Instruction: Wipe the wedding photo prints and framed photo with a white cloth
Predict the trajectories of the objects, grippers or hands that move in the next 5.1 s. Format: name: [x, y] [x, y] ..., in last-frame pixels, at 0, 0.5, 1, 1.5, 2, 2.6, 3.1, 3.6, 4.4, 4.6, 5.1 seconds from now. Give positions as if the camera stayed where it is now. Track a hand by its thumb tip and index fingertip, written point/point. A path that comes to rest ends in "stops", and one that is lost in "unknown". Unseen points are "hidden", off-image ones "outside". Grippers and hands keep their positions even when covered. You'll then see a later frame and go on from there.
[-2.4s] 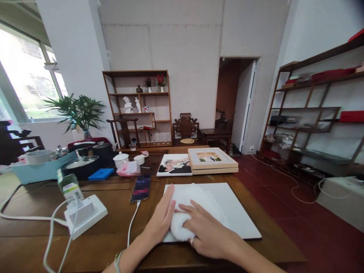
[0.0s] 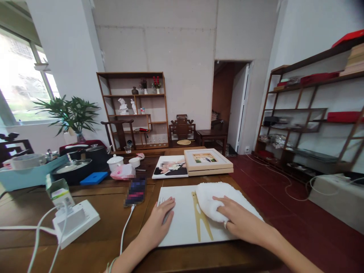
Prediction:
white cloth: [223, 201] [215, 187] [231, 220] [216, 190] [227, 217] [210, 188] [214, 228] [202, 186] [196, 197] [194, 190] [203, 227]
right hand: [231, 224]/[217, 219] [216, 199]/[210, 199] [248, 247]/[227, 242] [219, 205]/[208, 204] [240, 244]/[220, 240] [202, 197]/[196, 199] [225, 264]/[203, 257] [198, 197]/[189, 197] [191, 217]/[181, 207] [191, 206]/[181, 199] [196, 263]/[181, 249]

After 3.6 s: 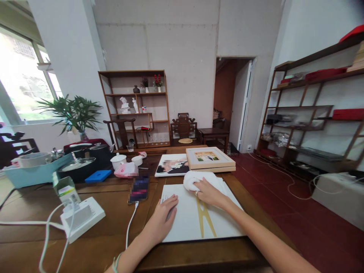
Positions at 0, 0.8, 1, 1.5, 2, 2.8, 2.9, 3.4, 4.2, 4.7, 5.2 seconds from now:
white cloth: [205, 184] [198, 194] [196, 187] [206, 223] [194, 197] [195, 164] [186, 170] [202, 182] [226, 192] [191, 204] [250, 199]
left hand: [176, 209]/[182, 202] [176, 210]/[183, 201] [175, 209]/[182, 201] [175, 210]/[184, 201] [173, 202]/[176, 190] [178, 210]/[183, 204] [178, 210]/[183, 204] [178, 211]/[183, 204] [178, 211]/[183, 205] [166, 203]/[172, 204] [167, 204]/[166, 195]
right hand: [201, 194]/[191, 194] [194, 214]/[184, 204] [194, 204]/[184, 197] [200, 257]/[185, 244] [192, 221]/[182, 217] [199, 178]/[193, 174] [192, 187]/[183, 183] [213, 194]/[201, 186] [230, 211]/[217, 205] [197, 235]/[184, 230] [256, 219]/[240, 206]

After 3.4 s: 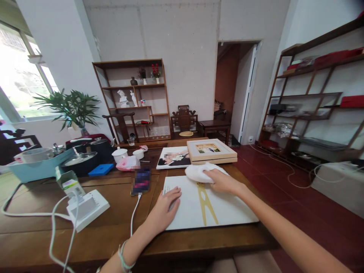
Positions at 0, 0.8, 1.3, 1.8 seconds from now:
white cloth: [204, 173] [227, 183] [192, 195] [252, 189]
left hand: [179, 201]/[184, 195] [179, 202]/[185, 196] [168, 194]/[173, 195] [169, 195]/[167, 186]
right hand: [214, 184]/[203, 177] [232, 201]/[218, 195] [198, 224]/[186, 219] [257, 207]/[241, 195]

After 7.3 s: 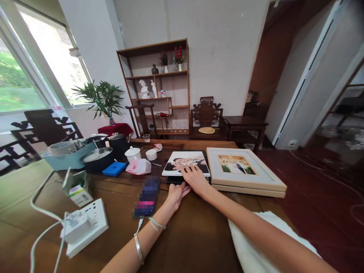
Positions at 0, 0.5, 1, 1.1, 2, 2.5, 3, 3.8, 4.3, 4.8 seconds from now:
white cloth: [267, 244] [267, 244] [267, 244] [267, 244] [267, 244] [267, 244] [267, 244] [267, 244] [267, 244] [283, 251]
framed wedding photo with golden backdrop: [239, 165] [239, 165] [239, 165] [239, 165] [239, 165] [238, 163] [236, 163] [248, 152] [243, 190] [226, 231]
left hand: [186, 183]/[178, 184] [186, 180]/[179, 182] [186, 180]/[181, 179] [186, 180]/[180, 179] [188, 181]/[187, 187] [199, 156]/[195, 161] unknown
right hand: [186, 174]/[181, 168] [191, 179]/[182, 169] [188, 178]/[185, 173] [188, 177]/[187, 173] [258, 162]/[254, 156] [260, 169]/[262, 169] [262, 168]/[259, 168] [281, 161]/[284, 164] [360, 240]/[327, 218] outside

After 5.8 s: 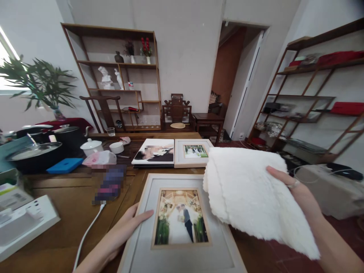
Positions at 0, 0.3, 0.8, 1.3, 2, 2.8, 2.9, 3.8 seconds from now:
white cloth: [253, 193] [221, 190] [211, 191] [216, 197] [214, 188] [218, 198] [214, 194] [211, 176]
left hand: [154, 207]/[152, 209] [161, 199]/[157, 200] [191, 184]/[189, 180] [190, 176]/[194, 176] [193, 167]/[187, 158] [189, 165]/[199, 157] [190, 165]/[202, 160] [191, 156]/[200, 149]
right hand: [262, 169]/[246, 171] [225, 175]/[219, 169] [216, 194]/[211, 180] [231, 187]/[224, 177] [224, 183]/[224, 167] [223, 159]/[213, 164] [224, 159]/[213, 163] [224, 157]/[212, 159]

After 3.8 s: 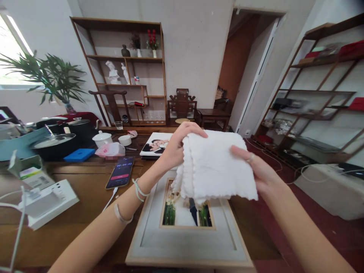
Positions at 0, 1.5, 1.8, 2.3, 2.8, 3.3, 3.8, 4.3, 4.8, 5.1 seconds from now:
white cloth: [216, 165] [212, 175] [240, 151] [221, 179] [216, 170] [214, 169] [221, 222] [213, 170] [209, 231] [206, 190]
left hand: [199, 144]/[208, 138] [201, 166]/[193, 145] [166, 183]/[164, 166] [151, 197]/[152, 183] [153, 202]/[166, 189] [156, 203]/[165, 190] [153, 200]/[166, 190] [155, 201]/[165, 187] stops
right hand: [230, 147]/[217, 149] [223, 177]/[216, 161] [244, 179]/[233, 175] [219, 197]/[207, 187] [211, 181]/[202, 174] [210, 183]/[200, 175] [220, 259]/[194, 240] [205, 182]/[197, 173] [207, 267]/[188, 251] [204, 207]/[193, 197]

